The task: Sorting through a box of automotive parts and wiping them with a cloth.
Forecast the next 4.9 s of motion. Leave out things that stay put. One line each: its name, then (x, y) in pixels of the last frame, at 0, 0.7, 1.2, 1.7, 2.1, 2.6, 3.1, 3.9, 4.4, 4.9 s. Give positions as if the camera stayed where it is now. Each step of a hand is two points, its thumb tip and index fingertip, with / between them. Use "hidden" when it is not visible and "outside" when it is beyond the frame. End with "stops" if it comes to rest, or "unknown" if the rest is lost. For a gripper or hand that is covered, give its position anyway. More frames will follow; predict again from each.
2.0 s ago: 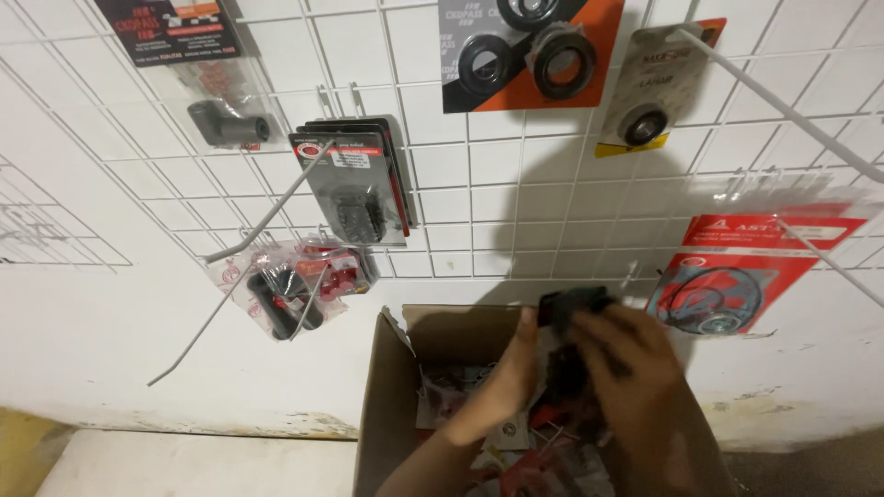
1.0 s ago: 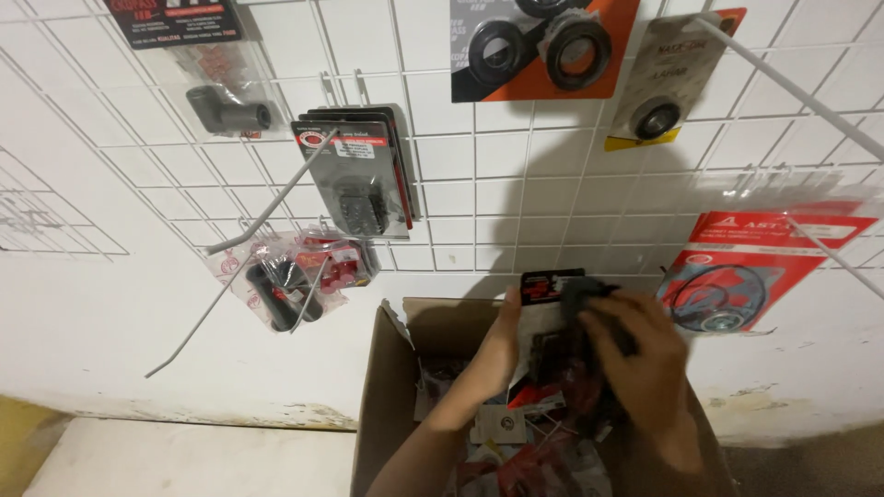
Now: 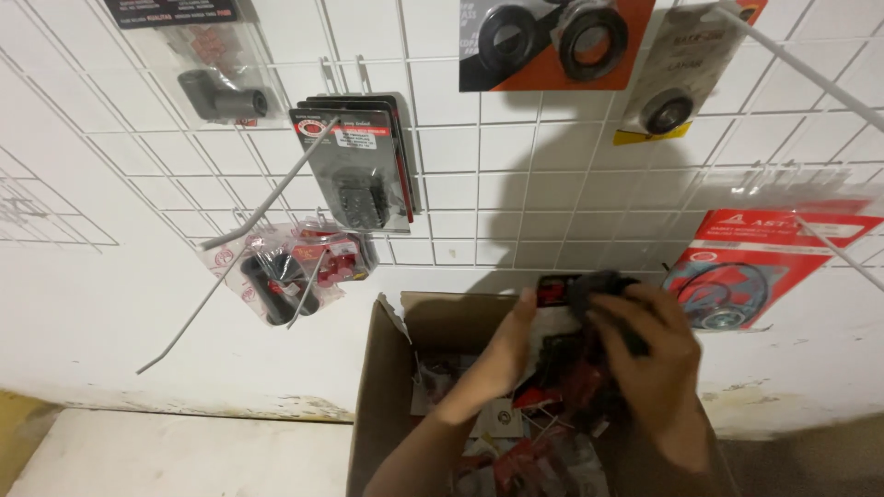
black and red blister pack of springs: (555, 342) (536, 324) (505, 308) (493, 321) (472, 307) (547, 331) (523, 324) (545, 323) (513, 302) (527, 327)
dark grey cloth: (604, 320) (586, 343) (582, 374) (544, 406) (574, 381) (575, 349) (566, 368) (573, 367) (548, 319) (556, 343)
left hand: (521, 294)/(542, 284) (482, 290)/(505, 255) (454, 275)/(519, 251) (486, 325)/(494, 281) (434, 301)/(467, 248) (510, 341)/(546, 308) (516, 339)/(560, 305) (535, 302)/(574, 293) (493, 274)/(532, 259) (502, 285)/(519, 275)
right hand: (596, 324)/(602, 299) (576, 332)/(581, 308) (568, 351)/(567, 333) (536, 372)/(536, 355) (560, 349)/(560, 329) (551, 342)/(556, 306) (575, 309)/(582, 290) (579, 305)/(583, 302) (545, 267)/(574, 232) (570, 330)/(554, 299)

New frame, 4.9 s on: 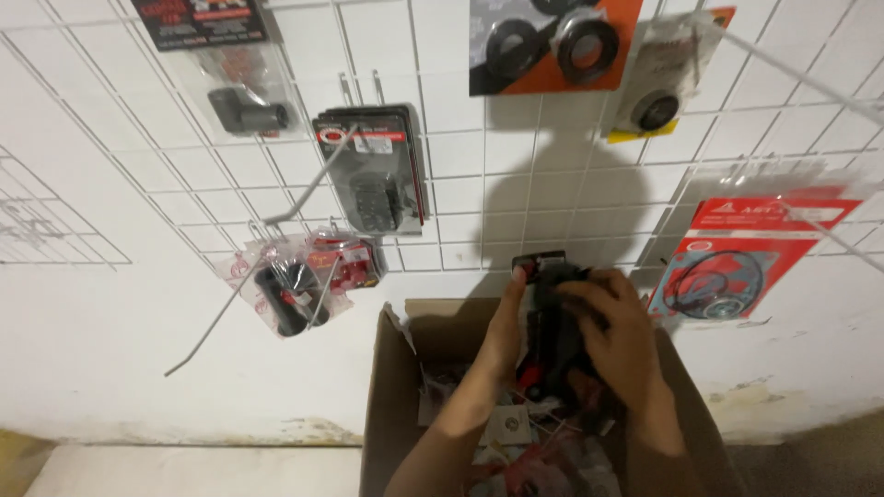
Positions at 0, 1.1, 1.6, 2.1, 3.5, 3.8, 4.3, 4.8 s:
black and red blister pack of springs: (537, 320) (543, 323) (543, 334) (542, 344) (550, 347) (526, 325) (498, 313) (493, 316)
dark grey cloth: (566, 331) (572, 341) (583, 334) (567, 329) (599, 334) (584, 365) (576, 372) (564, 383)
left hand: (513, 278)/(527, 273) (528, 286)/(547, 283) (510, 297)/(524, 283) (533, 297)/(571, 290) (524, 277)/(521, 292) (470, 285)/(505, 271) (438, 287)/(507, 273) (439, 300)/(502, 265)
right hand: (580, 319)/(563, 290) (562, 323)/(558, 307) (577, 319)/(577, 291) (561, 329)/(557, 284) (603, 325)/(593, 295) (577, 351)/(562, 316) (569, 366)/(557, 330) (559, 354)/(555, 329)

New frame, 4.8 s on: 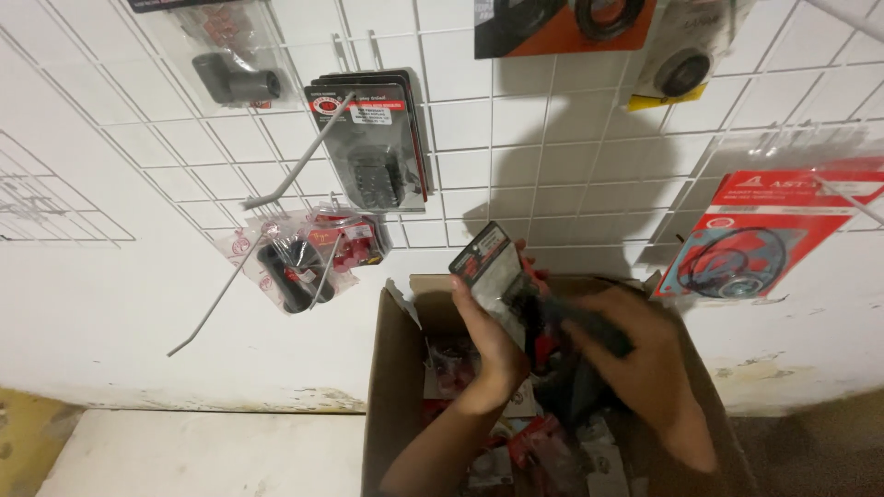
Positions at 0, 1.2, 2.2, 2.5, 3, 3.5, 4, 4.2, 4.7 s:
black and red blister pack of springs: (506, 295) (549, 301) (548, 285) (551, 276) (567, 284) (560, 302) (560, 311) stops
dark grey cloth: (580, 366) (570, 338) (566, 323) (571, 315) (577, 328) (585, 326) (595, 319) (582, 332) (593, 322)
left hand: (449, 279)/(516, 242) (528, 294)/(525, 260) (519, 262)/(549, 244) (524, 263)/(550, 249) (543, 263)/(584, 280) (537, 263)/(585, 255) (532, 248)/(562, 264) (532, 273)/(553, 258) (524, 269)/(534, 257)
right hand: (574, 336)/(571, 310) (570, 298)/(571, 273) (565, 306)/(565, 275) (565, 311)/(577, 285) (565, 316)/(573, 293) (577, 295)/(587, 284) (583, 290)/(596, 283) (562, 316)/(571, 294) (583, 300)/(591, 282)

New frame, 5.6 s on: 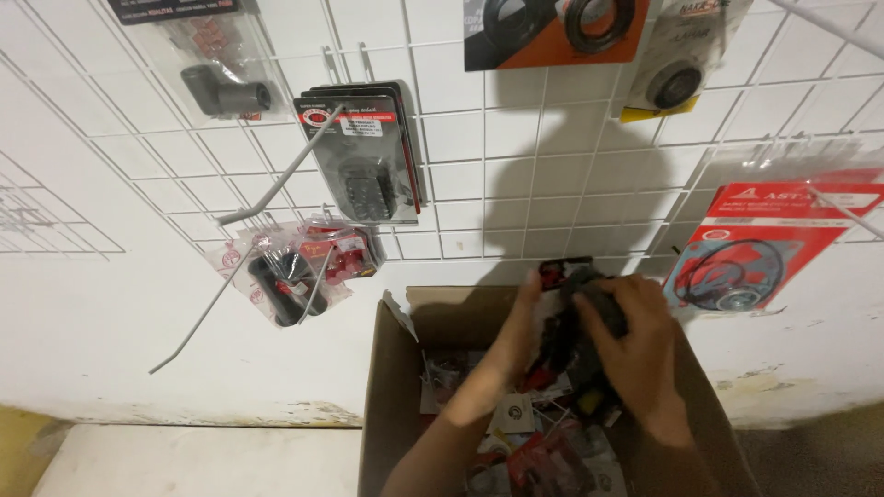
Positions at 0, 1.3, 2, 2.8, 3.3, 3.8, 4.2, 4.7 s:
black and red blister pack of springs: (552, 326) (570, 289) (550, 285) (553, 276) (588, 271) (567, 278) (552, 286) (537, 272)
dark grey cloth: (590, 334) (628, 292) (571, 308) (582, 319) (587, 343) (581, 323) (587, 300) (559, 328)
left hand: (529, 276)/(580, 284) (556, 271)/(537, 250) (517, 263)/(510, 246) (518, 270)/(538, 238) unknown
right hand: (581, 306)/(593, 293) (598, 281)/(625, 257) (567, 319)/(560, 282) (546, 325)/(573, 251) (590, 299)/(595, 244) (567, 330)/(574, 265) (570, 303)/(571, 274) (528, 343)/(523, 314)

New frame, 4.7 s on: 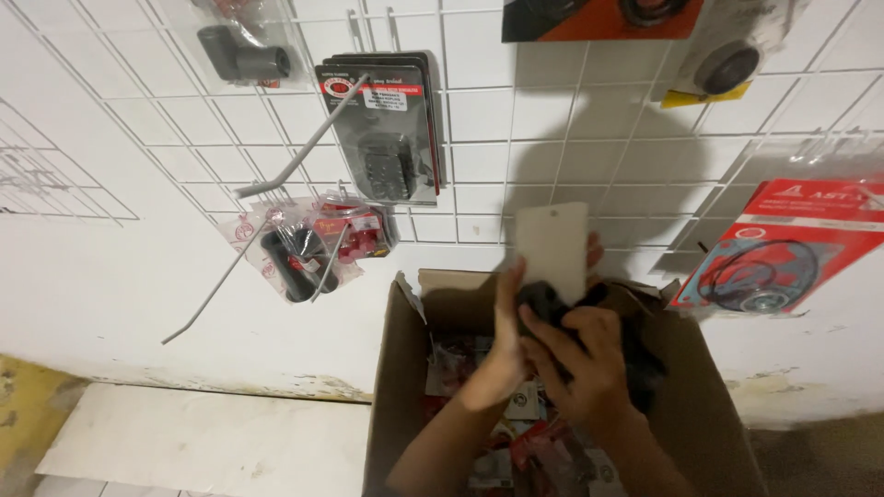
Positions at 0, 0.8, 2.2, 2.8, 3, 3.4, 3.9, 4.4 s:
black and red blister pack of springs: (552, 269) (574, 344) (547, 283) (562, 299) (555, 288) (540, 287) (542, 292) (567, 289)
dark grey cloth: (573, 329) (608, 317) (564, 374) (599, 344) (563, 397) (562, 403) (574, 325) (540, 333)
left hand: (519, 281)/(542, 254) (587, 295)/(610, 276) (511, 263)/(557, 243) (532, 269)/(570, 264) (512, 264)/(554, 267) (517, 262)/(550, 267) (516, 266)/(540, 262) (543, 290)/(561, 273)
right hand: (540, 342)/(537, 312) (614, 301)/(621, 274) (561, 378)/(549, 365) (590, 330)/(591, 317) (547, 374)/(538, 360) (542, 370)/(535, 363) (569, 317)/(563, 302) (540, 343)/(540, 316)

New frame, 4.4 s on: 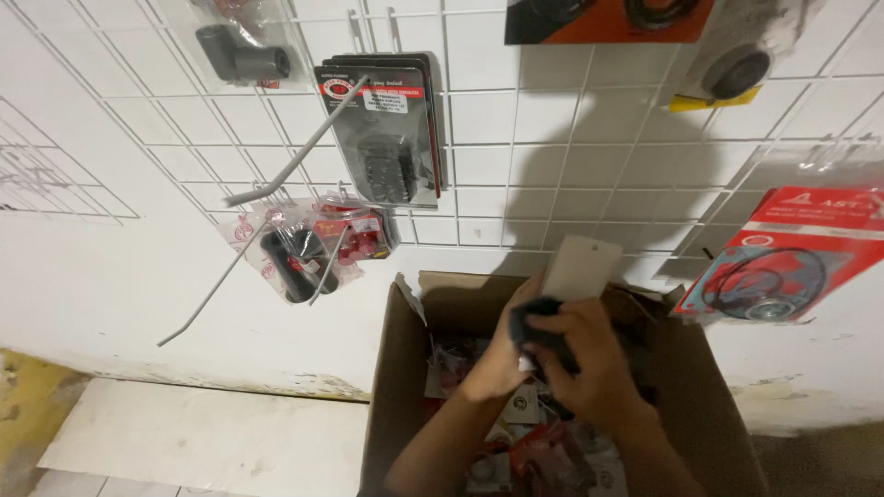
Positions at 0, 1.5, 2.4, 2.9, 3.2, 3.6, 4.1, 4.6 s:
black and red blister pack of springs: (572, 290) (568, 284) (588, 272) (575, 316) (560, 330) (588, 279) (580, 287) (590, 299)
dark grey cloth: (544, 334) (538, 355) (555, 344) (604, 340) (584, 341) (551, 343) (565, 391) (640, 393)
left hand: (548, 291)/(567, 274) (541, 283)/(564, 267) (552, 273)/(567, 265) (570, 279)/(594, 275) (563, 295)/(588, 277) (555, 286)/(576, 281) (564, 288)/(574, 267) (576, 288)/(592, 284)
right hand: (544, 344)/(545, 317) (547, 334)/(554, 313) (557, 309)/(556, 295) (606, 276)/(615, 260) (583, 295)/(596, 274) (554, 321)/(556, 306) (571, 332)/(600, 284) (640, 294)/(658, 272)

